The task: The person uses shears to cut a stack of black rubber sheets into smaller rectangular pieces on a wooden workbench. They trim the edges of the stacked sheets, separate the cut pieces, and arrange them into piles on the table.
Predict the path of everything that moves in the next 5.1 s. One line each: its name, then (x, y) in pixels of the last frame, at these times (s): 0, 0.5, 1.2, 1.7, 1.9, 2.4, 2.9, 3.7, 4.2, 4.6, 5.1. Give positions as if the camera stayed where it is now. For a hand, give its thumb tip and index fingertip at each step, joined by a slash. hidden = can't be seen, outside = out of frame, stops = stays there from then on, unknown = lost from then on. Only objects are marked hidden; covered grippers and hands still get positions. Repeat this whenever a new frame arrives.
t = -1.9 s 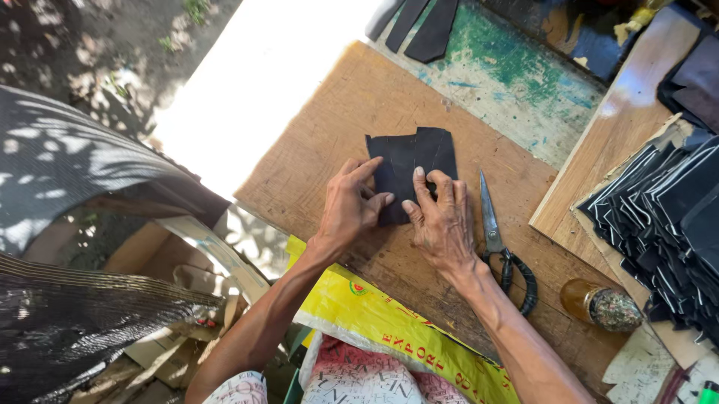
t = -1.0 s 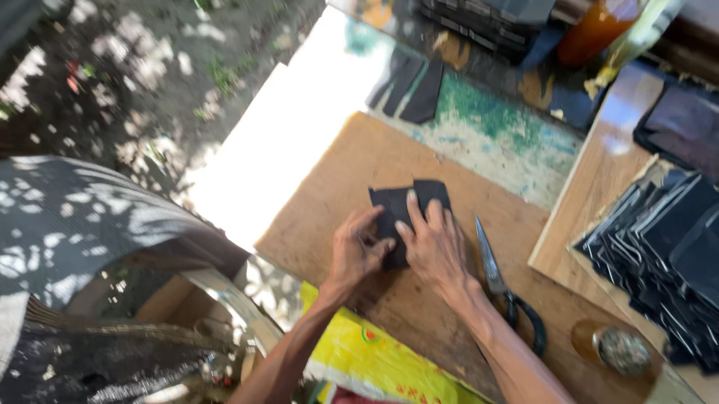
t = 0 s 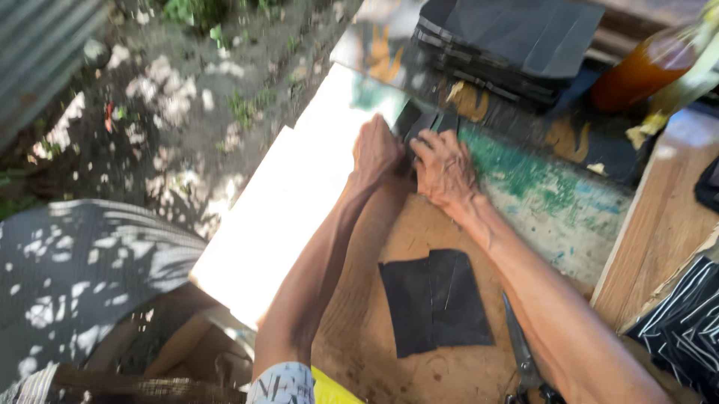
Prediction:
black rubber patchwork sheet: (435, 303) (435, 303) (435, 303) (435, 303) (435, 303) (438, 295) (450, 297) (451, 292) (452, 292) (454, 295) (457, 299)
tapered black rubber strip: (403, 123) (317, 240) (510, 330) (483, 312) (483, 310) (527, 343) (525, 340) (526, 335) (528, 336) (527, 338) (527, 342)
left hand: (397, 131)/(386, 120) (322, 247)/(312, 233) (397, 371)/(391, 347) outside/(447, 401) outside/(445, 384) (453, 374)/(450, 338) (469, 391)/(465, 346) (471, 389)/(466, 340) (472, 394)/(466, 342) (472, 394)/(469, 345) (477, 396)/(473, 351)
right hand: (419, 167)/(415, 145) (420, 164)/(425, 143) (476, 375)/(473, 365) (477, 352)/(478, 351) (479, 349)/(479, 346) (508, 394)/(507, 380) stops

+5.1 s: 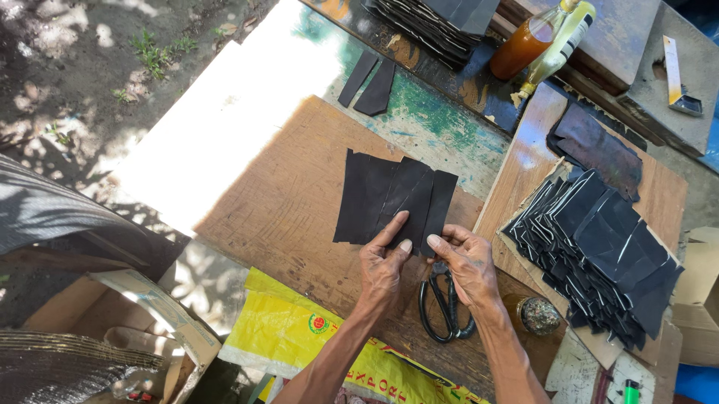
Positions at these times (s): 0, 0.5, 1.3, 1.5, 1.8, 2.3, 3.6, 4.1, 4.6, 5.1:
left hand: (410, 245)/(405, 215) (413, 245)/(405, 214) (413, 240)/(405, 209) (415, 241)/(407, 208) (420, 242)/(409, 208) (422, 243)/(409, 208) (423, 241)/(412, 213) (422, 239)/(411, 216) stops
right hand: (432, 239)/(429, 231) (438, 235)/(436, 223) (432, 245)/(437, 218) (433, 246)/(439, 218) (434, 246)/(441, 217) (434, 245)/(441, 215) (436, 246)/(443, 219) (434, 247)/(443, 222) (436, 243)/(442, 218) (438, 239)/(446, 212)

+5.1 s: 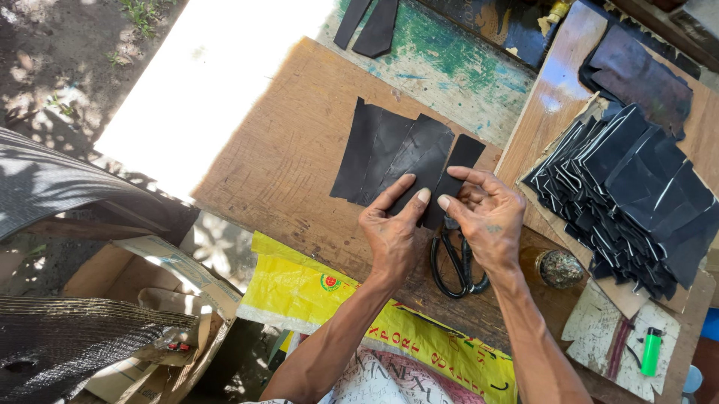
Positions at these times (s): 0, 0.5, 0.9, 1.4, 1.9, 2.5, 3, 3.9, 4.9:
black rubber patchwork sheet: (392, 155) (391, 158) (393, 153) (397, 158) (392, 218) (383, 224) (388, 224) (393, 230) (396, 230)
tapered black rubber strip: (455, 177) (455, 176) (457, 177) (459, 182) (447, 216) (446, 226) (449, 220) (451, 226) (452, 232)
left hand: (425, 195)/(413, 176) (422, 192)/(410, 174) (427, 192)/(414, 173) (422, 198)/(419, 178) (412, 206)/(424, 118) (421, 218)/(444, 198) (426, 213)/(449, 193) (429, 216)/(450, 192) (430, 211)/(448, 186)
right hand: (442, 200)/(452, 169) (442, 197)/(453, 167) (443, 198)/(456, 168) (444, 198)/(461, 169) (439, 229)/(447, 194) (443, 235)/(450, 193) (452, 225)/(459, 189) (448, 222)/(456, 187) (454, 207)/(463, 181)

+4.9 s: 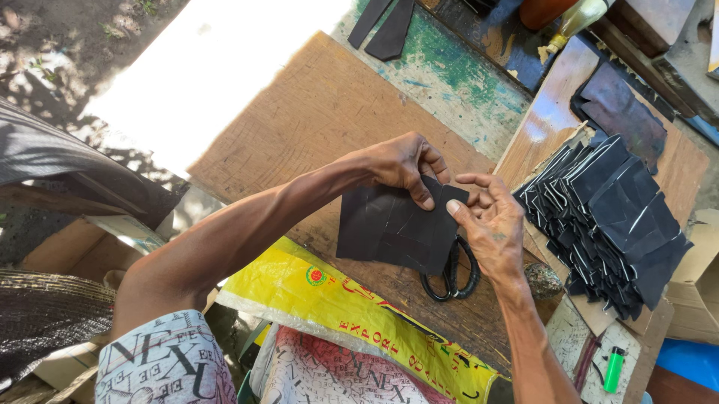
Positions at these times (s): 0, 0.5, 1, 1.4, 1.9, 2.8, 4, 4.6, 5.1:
black rubber patchwork sheet: (392, 224) (385, 226) (390, 224) (391, 227) (400, 222) (397, 210) (339, 140) (358, 134) (358, 134)
tapered black rubber strip: (446, 229) (443, 232) (443, 228) (443, 230) (448, 231) (444, 215) (388, 158) stops
narrow black rubber strip: (368, 20) (368, 20) (368, 20) (368, 20) (368, 20) (368, 20) (368, 20) (368, 0) (328, 3)
left hand: (427, 208)/(444, 186) (426, 207)/(441, 185) (425, 207)/(439, 183) (428, 204)/(441, 177) (433, 194)/(442, 170) (430, 184)/(438, 163) (361, 176)/(369, 149) (363, 8)/outside outside
right hand: (450, 205)/(460, 181) (450, 205)/(459, 187) (447, 202)/(457, 189) (448, 202)/(457, 186) (451, 201)/(460, 187) (453, 193)/(449, 188) (388, 151)/(394, 115) (398, 56)/(389, 32) (398, 71)/(386, 54)

